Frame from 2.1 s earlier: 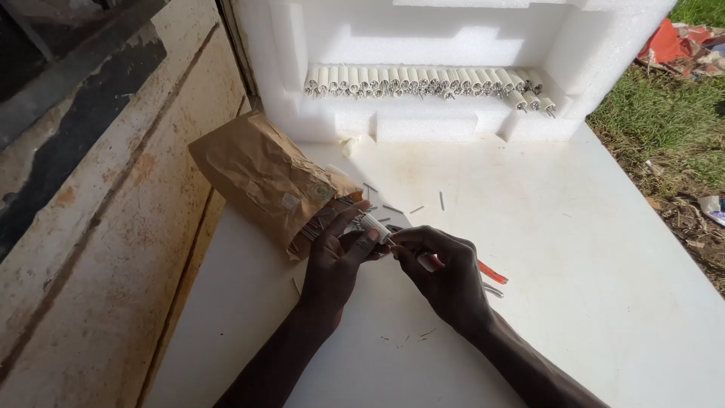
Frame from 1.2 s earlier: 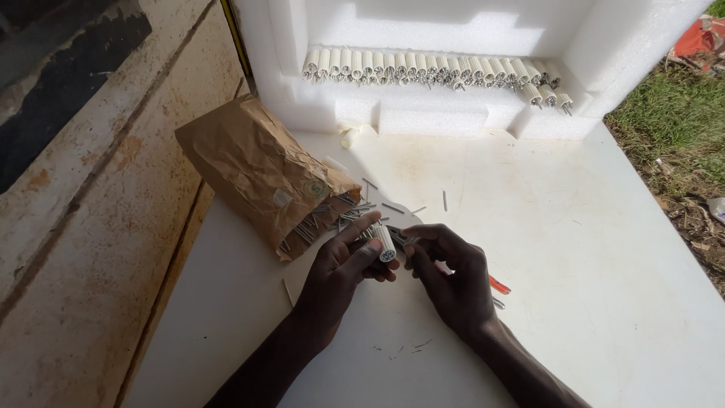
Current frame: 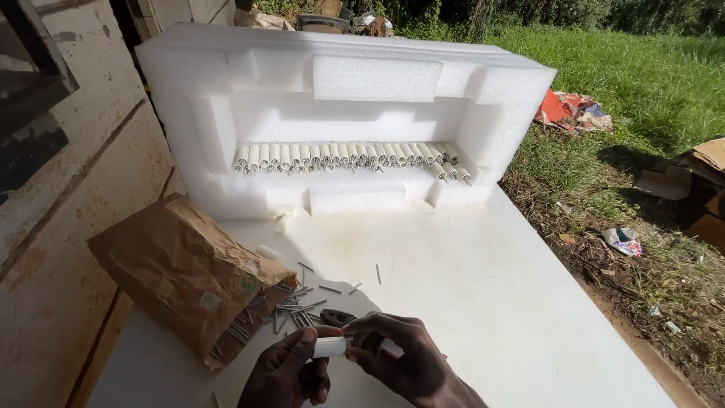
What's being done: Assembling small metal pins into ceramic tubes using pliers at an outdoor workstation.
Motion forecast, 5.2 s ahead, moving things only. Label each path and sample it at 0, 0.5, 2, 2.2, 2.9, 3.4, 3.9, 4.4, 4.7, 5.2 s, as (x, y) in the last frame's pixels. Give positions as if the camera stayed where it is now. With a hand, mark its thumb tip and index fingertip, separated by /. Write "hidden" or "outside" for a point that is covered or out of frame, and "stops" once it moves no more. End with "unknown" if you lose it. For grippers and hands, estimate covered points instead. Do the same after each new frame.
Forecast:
white ceramic tube: (330, 347) (330, 346) (457, 161) (458, 168) stops
white ceramic tube: (282, 222) (282, 222) (282, 222) (282, 222) (282, 222) (315, 232) (314, 216) (316, 338) (294, 335) (286, 332)
red-handled pliers: (342, 320) (342, 320) (342, 320) (342, 320) (342, 320) (342, 320) (342, 320) (342, 320) (367, 335) (404, 260)
left hand: (311, 331)/(341, 332) (310, 331)/(339, 335) (344, 343)/(362, 339) (344, 344)/(363, 338) (346, 349)/(361, 352) (344, 354)/(361, 355) (328, 342)/(341, 353) (314, 346)/(319, 321) (308, 338)/(310, 315) (282, 333)/(293, 309)
right hand: (347, 352)/(342, 334) (349, 351)/(347, 337) (469, 170)/(466, 168) (469, 177)/(470, 168) (285, 222)/(298, 232) (307, 238)/(313, 236) (306, 228)/(307, 210) (316, 342)/(308, 348) (362, 365)/(363, 335) (406, 269)/(405, 260)

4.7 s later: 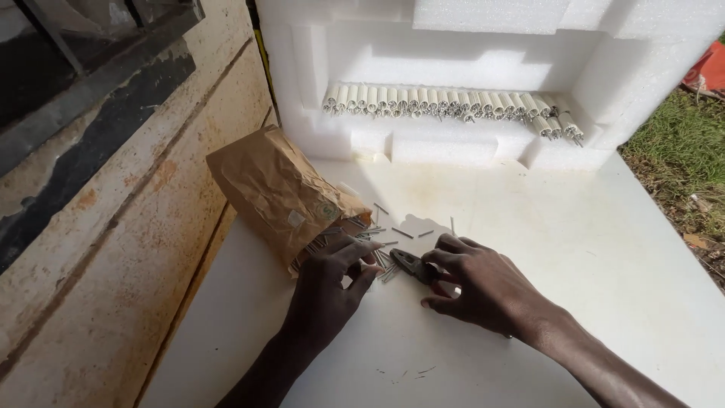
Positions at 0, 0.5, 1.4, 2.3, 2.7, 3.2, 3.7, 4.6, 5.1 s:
white ceramic tube: (365, 265) (358, 261) (345, 253) (351, 256) (347, 258) (356, 263) (376, 266) stops
red-handled pliers: (436, 279) (485, 215) stops
bunch of metal pins: hidden (382, 261) (371, 254) (372, 244) (371, 242) (406, 227) (416, 225) (391, 217) (411, 242)
left hand: (379, 269)/(383, 247) (356, 259)/(368, 240) (347, 253)/(359, 232) (354, 257)/(365, 237) (353, 258)/(363, 239) (366, 262)/(374, 241) (382, 272)/(387, 250) (386, 278)/(390, 246) (387, 278)/(390, 252)
right hand: (427, 305)/(431, 278) (486, 225)/(486, 216) (379, 275)/(373, 249) (393, 260)/(391, 247) (388, 252)/(392, 249) (404, 201)/(401, 229) (411, 191)/(419, 233) (381, 221)/(417, 236) (418, 249)/(410, 257)

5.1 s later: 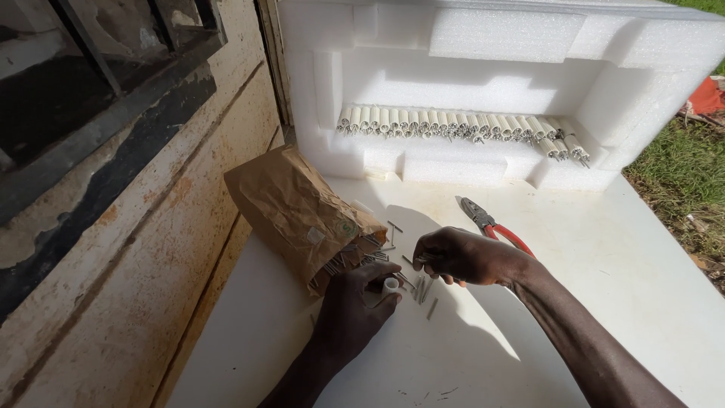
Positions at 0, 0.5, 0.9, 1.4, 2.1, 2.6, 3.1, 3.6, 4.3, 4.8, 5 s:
bunch of metal pins: (424, 261) (411, 272) (405, 278) (393, 282) (391, 282) (389, 283) (391, 284) hidden hidden hidden hidden
left hand: (399, 296)/(401, 270) (403, 298)/(407, 280) (403, 299)/(389, 241) (402, 300)/(386, 239) (399, 302)/(386, 241) (396, 303)/(384, 244) (399, 302)/(390, 248) (397, 295)/(402, 276) (396, 301)/(396, 277) stops
right hand: (429, 267)/(421, 275) (403, 280)/(410, 287) (396, 282)/(401, 290) (398, 281)/(403, 295) (396, 289)/(390, 291) (394, 280)/(379, 277) (399, 282)/(382, 287) (443, 318)/(418, 289) (434, 300)/(425, 293) (433, 297)/(427, 292) (425, 296)/(423, 289)

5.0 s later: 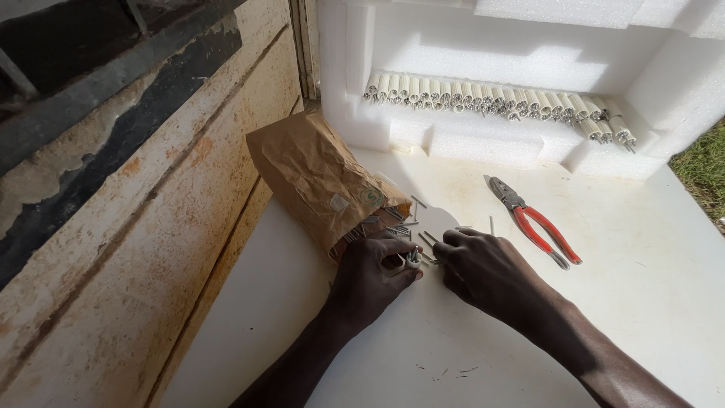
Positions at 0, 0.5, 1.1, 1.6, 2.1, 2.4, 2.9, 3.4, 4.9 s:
bunch of metal pins: (442, 263) (438, 264) (436, 261) (437, 252) (461, 237) (454, 244) (419, 242) stops
right hand: (448, 272)/(446, 266) (456, 272)/(449, 270) (455, 267)/(450, 269) (448, 260)/(453, 256) (456, 232)/(459, 252) (455, 246)/(457, 261) (433, 245)/(425, 245) (433, 253)/(422, 240) (432, 237)/(425, 252)

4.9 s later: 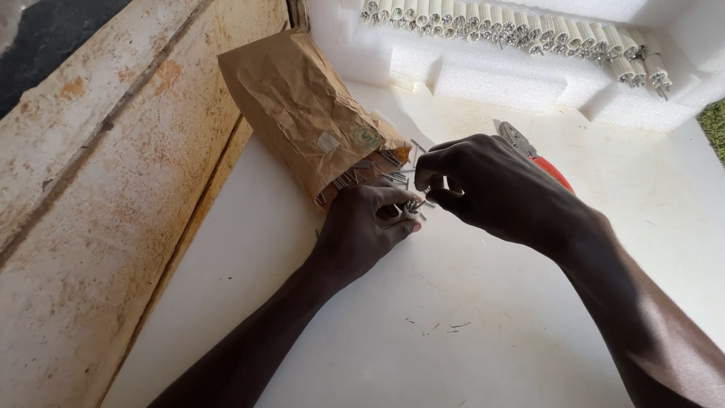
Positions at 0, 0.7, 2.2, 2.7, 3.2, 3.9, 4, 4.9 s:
left hand: (422, 225)/(422, 200) (412, 220)/(419, 188) (402, 213)/(412, 190) (405, 218)/(412, 188) (402, 217)/(409, 195) (405, 216)/(407, 197) stops
right hand: (437, 189)/(428, 205) (424, 194)/(409, 196) (440, 195)/(425, 205) (430, 197)/(416, 194) (437, 206)/(446, 175) (430, 205)/(427, 200) (431, 201)/(429, 197) (436, 202)/(429, 205)

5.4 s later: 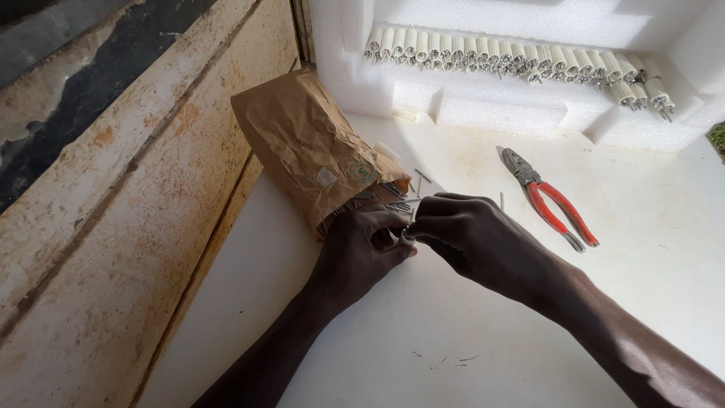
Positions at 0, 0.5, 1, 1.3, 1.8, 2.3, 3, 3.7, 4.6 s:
single metal pin: (502, 201) (502, 201) (502, 201) hidden hidden hidden (506, 201) (430, 217) hidden
right hand: (414, 239)/(410, 244) (426, 230)/(409, 221) (426, 244)/(406, 221) (431, 231)/(415, 223) (428, 223)/(412, 212) (450, 197)/(426, 166) (512, 215)/(531, 217) (436, 230)/(429, 219) (435, 224)/(437, 223)

